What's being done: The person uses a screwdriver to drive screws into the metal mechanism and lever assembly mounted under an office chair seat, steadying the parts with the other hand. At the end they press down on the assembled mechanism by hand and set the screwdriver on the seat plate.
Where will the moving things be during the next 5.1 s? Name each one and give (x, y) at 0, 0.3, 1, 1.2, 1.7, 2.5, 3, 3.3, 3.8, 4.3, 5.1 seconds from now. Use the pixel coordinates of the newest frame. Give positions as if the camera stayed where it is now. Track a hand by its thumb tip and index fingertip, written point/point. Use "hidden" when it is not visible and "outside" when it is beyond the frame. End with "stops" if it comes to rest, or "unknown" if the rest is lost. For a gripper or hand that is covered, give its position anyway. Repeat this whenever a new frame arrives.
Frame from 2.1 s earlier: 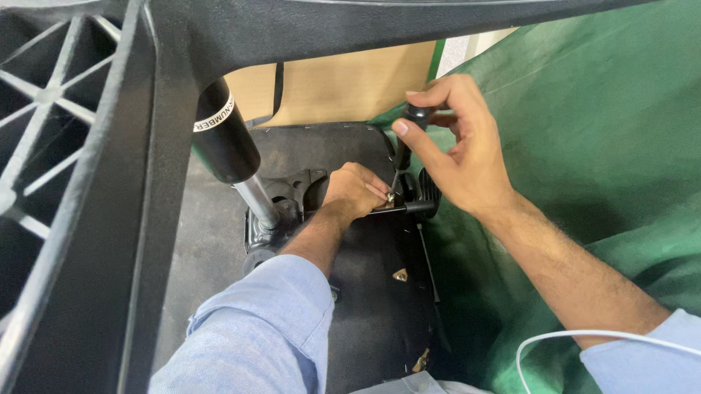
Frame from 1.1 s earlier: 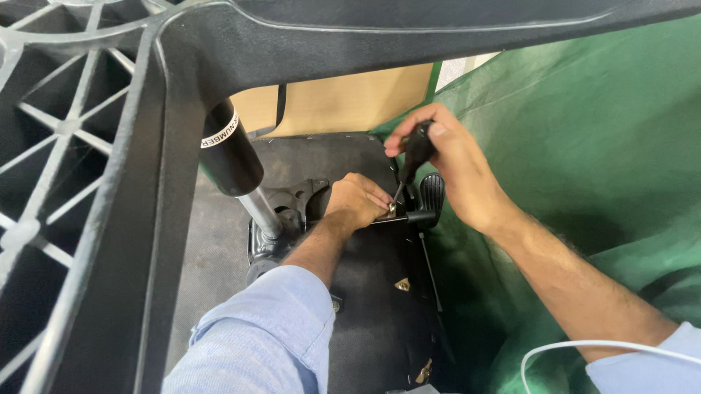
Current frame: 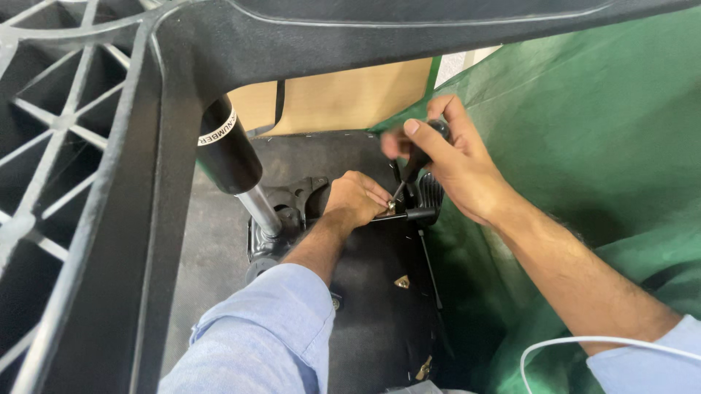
black-handled screwdriver: (416, 160) (406, 158) (409, 156) (403, 159) (415, 163) (402, 158) (405, 156) stops
right hand: (419, 125)/(424, 127) (416, 120)/(396, 127) (422, 114)/(399, 115) (399, 129)/(399, 120) (410, 123)/(419, 129) (413, 118)/(392, 129) (414, 120)/(397, 126) (421, 118)/(399, 103) (392, 146)/(413, 103) (398, 147)/(422, 103) (408, 136)/(432, 107)

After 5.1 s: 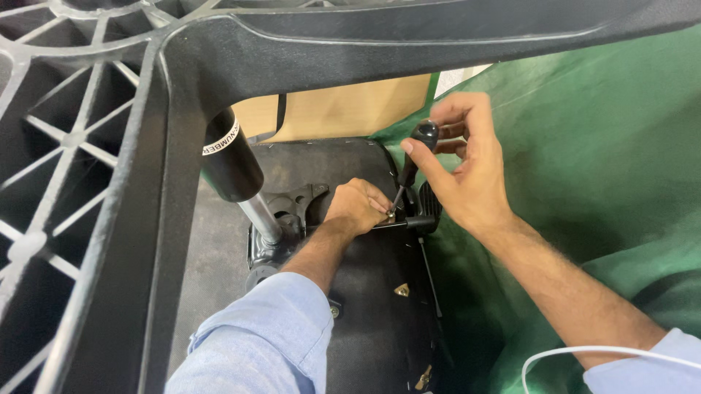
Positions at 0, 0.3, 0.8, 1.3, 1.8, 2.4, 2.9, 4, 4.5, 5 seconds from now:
right hand: (412, 145)/(436, 117) (422, 147)/(422, 132) (407, 151)/(427, 132) (423, 143)/(444, 117) (415, 146)/(407, 121) (405, 146)/(417, 132) (410, 148)/(428, 109) (412, 131)/(409, 123) (411, 149)/(414, 130) (412, 133)/(409, 134)

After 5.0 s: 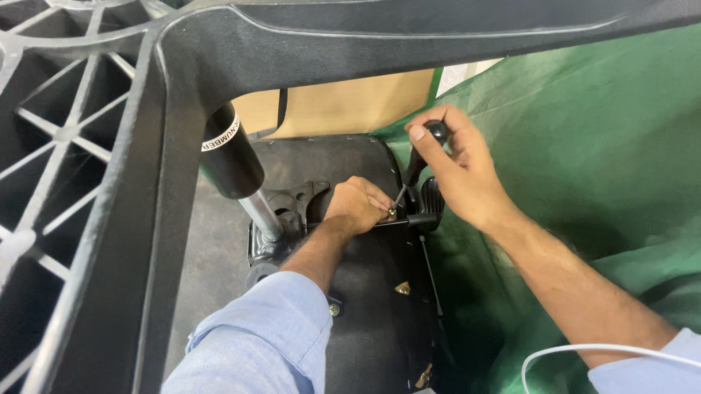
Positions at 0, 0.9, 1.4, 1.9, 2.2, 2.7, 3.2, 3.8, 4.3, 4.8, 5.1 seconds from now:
black-handled screwdriver: (417, 162) (411, 165) (411, 164) (419, 166) (410, 164) (422, 161) (419, 160) (410, 162) (433, 162) (433, 158) (424, 160)
right hand: (415, 131)/(412, 132) (421, 130)/(410, 132) (416, 133)/(410, 133) (414, 140)/(423, 131) (426, 126)/(405, 136) (452, 110)/(427, 118) (449, 117)/(414, 121) (416, 130)/(404, 128) (449, 119)/(445, 107) (457, 109)/(449, 107) (442, 119)/(434, 111)

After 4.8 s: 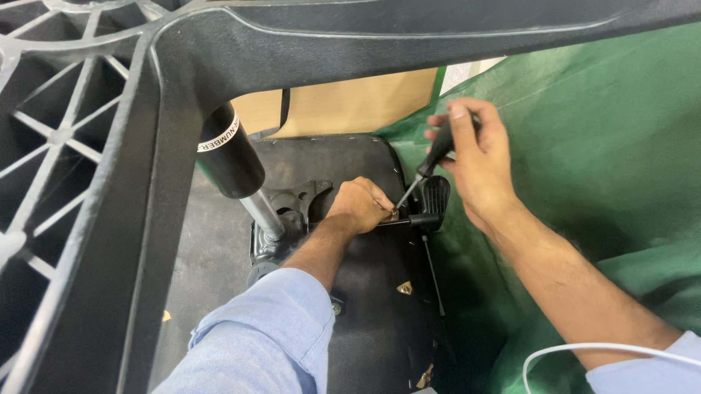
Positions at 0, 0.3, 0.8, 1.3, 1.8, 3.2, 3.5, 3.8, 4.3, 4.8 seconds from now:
black-handled screwdriver: (433, 159) (424, 161) (438, 165) (425, 157) (421, 160) (420, 164) (403, 163) (421, 161) (410, 162) (420, 165)
right hand: (457, 110)/(449, 108) (442, 119)/(433, 112) (472, 117)/(461, 123) (423, 148)/(433, 110) (416, 149)/(423, 106) (412, 148)/(425, 118) (423, 128)/(395, 129) (428, 118)/(435, 120) (428, 121)/(407, 131) (418, 124)/(422, 128)

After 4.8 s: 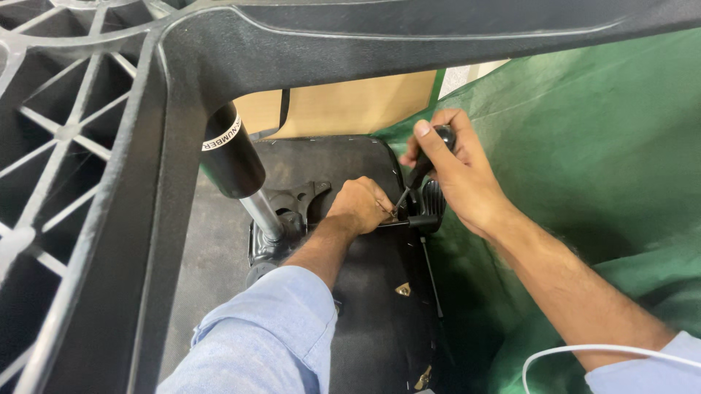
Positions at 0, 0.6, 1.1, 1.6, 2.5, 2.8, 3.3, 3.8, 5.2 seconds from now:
right hand: (422, 125)/(424, 130) (446, 118)/(414, 117) (435, 125)/(407, 117) (425, 125)/(403, 132) (427, 122)/(423, 126) (421, 132)/(403, 131) (434, 120)/(408, 127) (438, 119)/(408, 128) (419, 134)/(419, 133)

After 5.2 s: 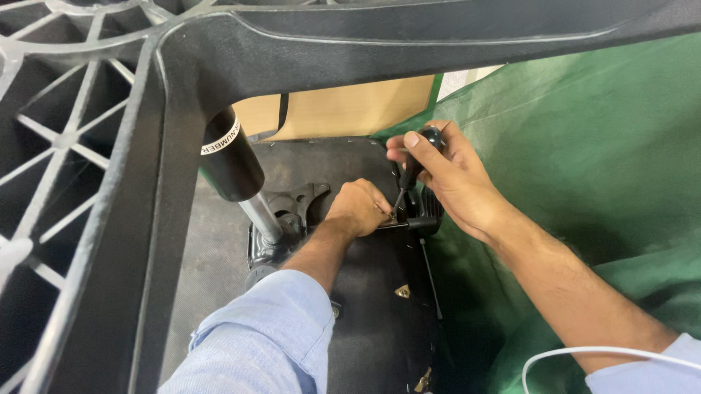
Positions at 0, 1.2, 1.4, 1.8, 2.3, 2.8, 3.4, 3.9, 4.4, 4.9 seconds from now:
right hand: (415, 136)/(415, 135) (426, 131)/(411, 133) (401, 144)/(417, 140) (402, 156)/(437, 126) (395, 162)/(395, 124) (402, 151)/(427, 123) (402, 155)/(408, 119) (410, 147)/(423, 120) (406, 148)/(409, 122) (414, 147)/(416, 130)

